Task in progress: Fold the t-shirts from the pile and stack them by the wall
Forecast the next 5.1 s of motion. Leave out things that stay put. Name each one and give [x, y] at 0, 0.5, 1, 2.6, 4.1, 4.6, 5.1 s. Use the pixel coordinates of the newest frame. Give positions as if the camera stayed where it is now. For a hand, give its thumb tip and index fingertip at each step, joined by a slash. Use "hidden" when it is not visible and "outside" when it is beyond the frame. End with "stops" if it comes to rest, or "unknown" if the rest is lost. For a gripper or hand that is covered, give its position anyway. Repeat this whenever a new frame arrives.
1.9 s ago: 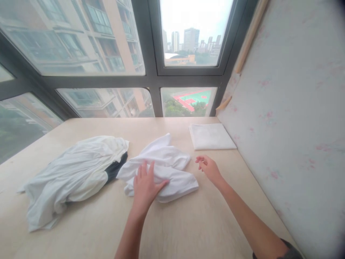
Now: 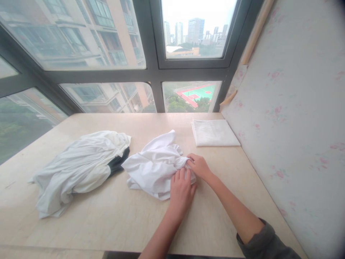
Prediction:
white sleeveless t-shirt with black lettering: [158, 167] [164, 166] [176, 170] [180, 197] [179, 170] [175, 175] [175, 174]
left hand: [193, 185]/[192, 173] [135, 176]/[134, 174] [146, 177]/[145, 167] [116, 72]/[112, 71] [147, 135]/[147, 134] [133, 153]/[133, 150] [136, 151]/[136, 150]
right hand: [188, 161]/[185, 162] [206, 153]/[202, 153] [212, 144]/[211, 147] [225, 44]/[225, 48] [183, 126]/[179, 122] [176, 153]/[171, 148] [179, 153]/[174, 149]

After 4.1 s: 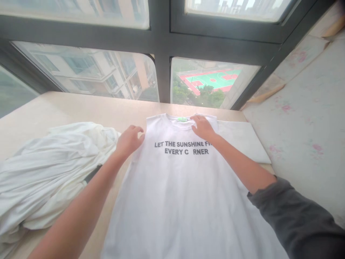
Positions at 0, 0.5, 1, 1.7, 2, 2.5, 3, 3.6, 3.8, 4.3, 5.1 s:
white sleeveless t-shirt with black lettering: [186, 191] [182, 202] [182, 201] [180, 195] [182, 193] [182, 191] [183, 193] [183, 192] [182, 190] [184, 185] [184, 182]
left hand: [144, 135]/[144, 133] [122, 161]/[123, 155] [127, 158]/[128, 156] [142, 147]/[140, 143] [146, 145]/[141, 139] [145, 141]/[141, 142] [143, 145]/[139, 148] [139, 144]/[138, 146] [144, 135]/[143, 134] [161, 115]/[161, 117] [160, 111]/[161, 112]
right hand: [194, 127]/[189, 120] [183, 166]/[176, 157] [187, 166]/[180, 159] [186, 166]/[180, 159] [187, 166]/[180, 159] [187, 166]/[180, 159] [186, 166]/[180, 159] [187, 167]/[180, 160] [189, 157]/[183, 152] [201, 113]/[197, 114] [199, 112]/[195, 111]

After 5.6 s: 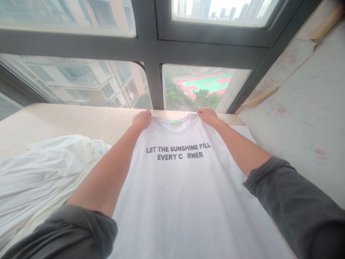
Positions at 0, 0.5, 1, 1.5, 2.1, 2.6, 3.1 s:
white sleeveless t-shirt with black lettering: [182, 191] [181, 188] [181, 188] [178, 192] [178, 196] [178, 197] [178, 200]
left hand: [150, 117]/[150, 118] [145, 135]/[145, 128] outside outside outside outside outside
right hand: [200, 115]/[197, 115] [204, 125]/[200, 118] [288, 251]/[280, 230] outside outside outside outside

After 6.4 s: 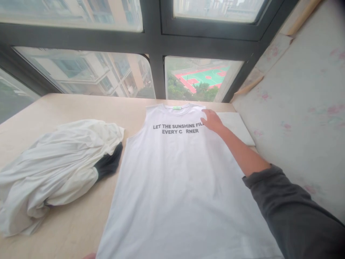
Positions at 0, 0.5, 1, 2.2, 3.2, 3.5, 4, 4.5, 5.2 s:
white sleeveless t-shirt with black lettering: [181, 171] [183, 181] [185, 188] [187, 186] stops
right hand: [203, 118]/[203, 111] [271, 219]/[267, 209] [275, 258]/[267, 247] outside outside outside outside outside outside

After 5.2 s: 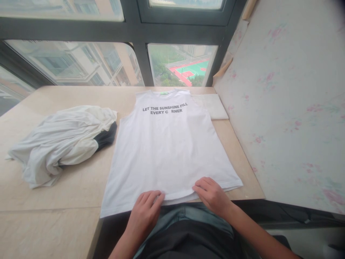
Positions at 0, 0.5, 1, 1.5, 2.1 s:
left hand: [157, 202]/[165, 196] [172, 197]/[179, 195] [174, 205]/[179, 202] [245, 183]/[237, 176] [234, 180]/[233, 176]
right hand: [199, 190]/[193, 192] [196, 193]/[194, 196] [198, 198]/[196, 200] [214, 119]/[213, 118] [205, 111]/[205, 112]

